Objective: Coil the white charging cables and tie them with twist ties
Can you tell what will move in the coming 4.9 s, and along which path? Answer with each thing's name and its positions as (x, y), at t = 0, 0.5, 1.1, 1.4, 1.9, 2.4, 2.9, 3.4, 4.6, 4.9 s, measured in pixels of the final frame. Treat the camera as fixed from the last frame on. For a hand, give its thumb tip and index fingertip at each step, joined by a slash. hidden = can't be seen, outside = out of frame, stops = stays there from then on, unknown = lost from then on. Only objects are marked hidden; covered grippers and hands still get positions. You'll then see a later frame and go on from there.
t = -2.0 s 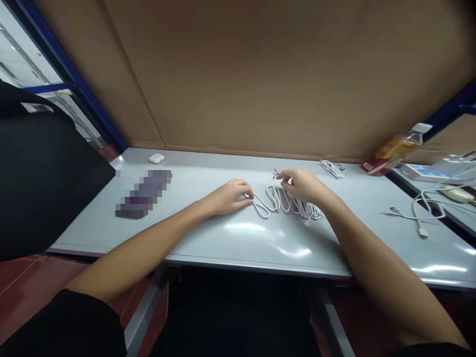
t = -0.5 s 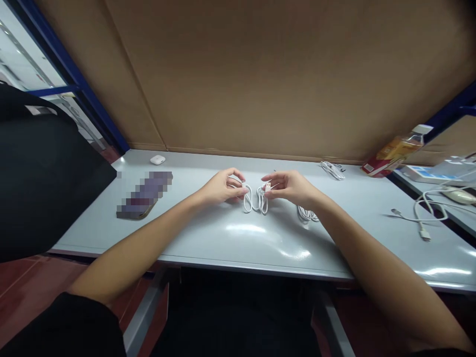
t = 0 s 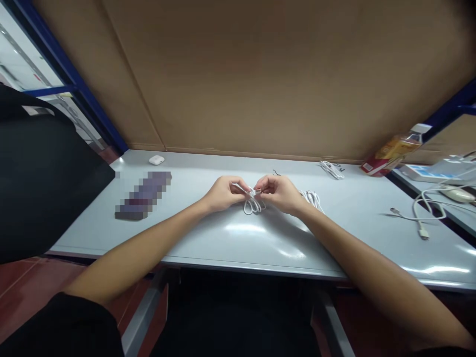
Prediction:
white charging cable: (253, 201) (251, 201) (255, 197) (254, 196) (251, 195) (249, 197) (248, 195) (251, 192) (249, 186) (251, 188)
left hand: (254, 199)/(249, 194) (253, 195)/(251, 191) (220, 174)/(222, 172) (216, 174)/(219, 171) (207, 172)/(212, 167) (252, 204)/(257, 195) (249, 199)/(251, 194) (249, 195)/(246, 194) (248, 192)/(244, 198) (250, 194)/(242, 199)
right hand: (254, 197)/(257, 193) (254, 195)/(255, 191) (281, 193)/(284, 187) (284, 196)/(285, 188) (287, 200)/(289, 197) (254, 199)/(258, 196) (253, 198)/(254, 196) (251, 196)/(254, 196) (279, 172)/(282, 174) (282, 178)/(281, 180)

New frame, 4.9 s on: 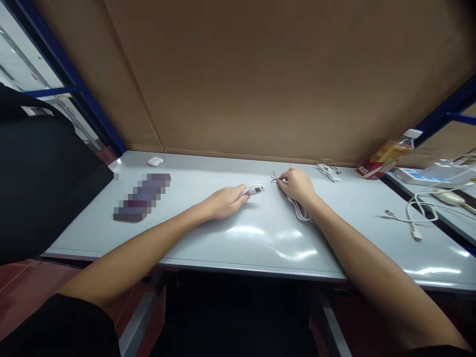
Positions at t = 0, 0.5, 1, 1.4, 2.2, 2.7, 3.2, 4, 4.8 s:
white charging cable: (250, 190) (249, 194) (246, 184) (251, 186) (247, 185) (241, 198) (251, 184) (243, 201) (224, 182)
black twist tie: (278, 178) (267, 172) (248, 186) (247, 190) (251, 186) (242, 195) (252, 183) (247, 198) (226, 180)
left hand: (249, 196)/(242, 201) (251, 200)/(244, 205) (248, 179)/(242, 193) (251, 182)/(242, 196) (252, 193)/(254, 179) (246, 183)/(243, 189) (252, 184)/(248, 205) (250, 209)/(247, 200) (232, 183)/(231, 180)
right hand: (280, 180)/(279, 182) (269, 173)/(267, 175) (249, 191)/(248, 193) (247, 195)/(244, 183) (257, 187)/(254, 192) (250, 195)/(247, 201) (258, 183)/(254, 188) (250, 201)/(245, 201) (289, 204)/(279, 193)

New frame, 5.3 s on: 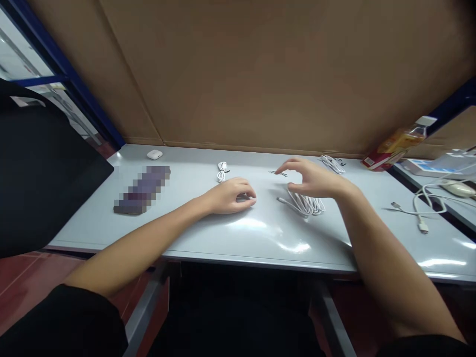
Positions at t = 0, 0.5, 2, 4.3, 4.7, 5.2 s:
white charging cable: (299, 202) (264, 197) (258, 201) (258, 198) (253, 196) (249, 190)
left hand: (254, 203)/(255, 204) (256, 208)/(259, 201) (246, 188)/(238, 198) unknown
right hand: (287, 186)/(275, 178) (267, 198)/(259, 184) (280, 181)/(274, 177) (296, 177)/(290, 171) (270, 185)/(275, 179) (254, 194)/(264, 189)

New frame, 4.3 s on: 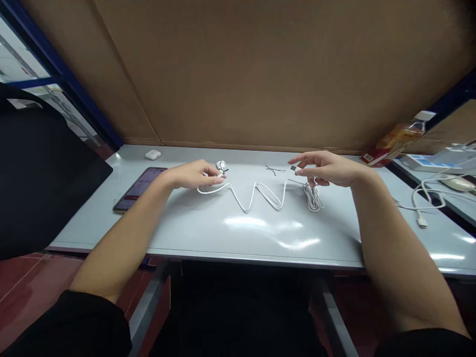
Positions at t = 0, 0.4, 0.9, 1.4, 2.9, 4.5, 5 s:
white charging cable: (257, 195) (252, 194) (248, 188) (250, 188) (254, 188) (244, 170) (253, 176)
black twist tie: (271, 169) (271, 169) (271, 169) (271, 169) (271, 169) (245, 172) (247, 175)
right hand: (295, 174)/(289, 168) (269, 182)/(274, 176) (253, 192)/(263, 187) (254, 191)/(253, 191) (251, 180)/(265, 196) (250, 173)/(257, 184) (256, 184)/(252, 170)

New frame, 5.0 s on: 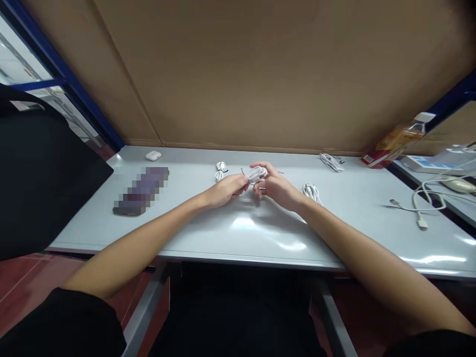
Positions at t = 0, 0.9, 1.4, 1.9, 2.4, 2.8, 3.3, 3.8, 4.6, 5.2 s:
black twist tie: (246, 177) (250, 183) (248, 184) (249, 181) (249, 182) (250, 186) (247, 182) (249, 181) (250, 179) (250, 177)
left hand: (251, 177)/(241, 190) (250, 176)/(246, 195) (250, 175)/(245, 196) (250, 171)/(243, 181) (250, 173)/(245, 184) (253, 180)/(247, 194) (250, 174)/(246, 180) (252, 177)/(245, 183) (252, 183)/(253, 181) (255, 178)/(253, 183)
right hand: (255, 186)/(251, 171) (249, 187)/(249, 188) (251, 186)/(249, 190) (250, 182)/(252, 187) (251, 178)/(260, 187) (250, 180)/(252, 169) (245, 184)/(250, 191) (251, 184)/(252, 194) (255, 183)/(266, 188) (255, 180)/(252, 183)

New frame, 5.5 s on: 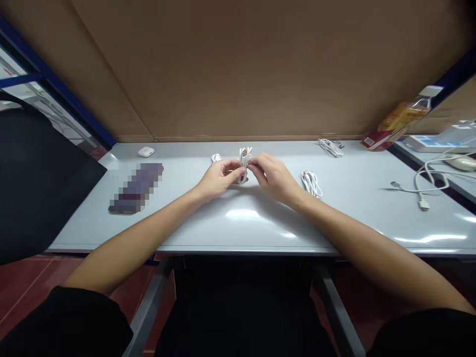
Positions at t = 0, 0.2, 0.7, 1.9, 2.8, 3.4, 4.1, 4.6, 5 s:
white charging cable: (244, 166) (243, 166) (245, 170) (254, 173) (243, 183) (225, 163) (226, 161) (226, 161) hidden
white charging cable: (311, 183) (311, 183) (311, 183) (311, 183) (311, 183) (311, 183) (255, 197) (253, 203) (260, 185)
left hand: (250, 169)/(248, 170) (250, 169)/(248, 171) (248, 169)/(247, 177) (246, 176)/(251, 172) (245, 183)/(245, 180) (225, 161)/(226, 166) (250, 190)/(252, 186) (250, 185)/(250, 188) (229, 151)/(235, 154)
right hand: (251, 167)/(250, 174) (251, 166)/(251, 174) (251, 171)/(251, 177) (246, 174)/(263, 178) (256, 182)/(260, 186) (295, 166)/(302, 161) (257, 188)/(252, 187) (258, 196)/(259, 190) (272, 167)/(273, 167)

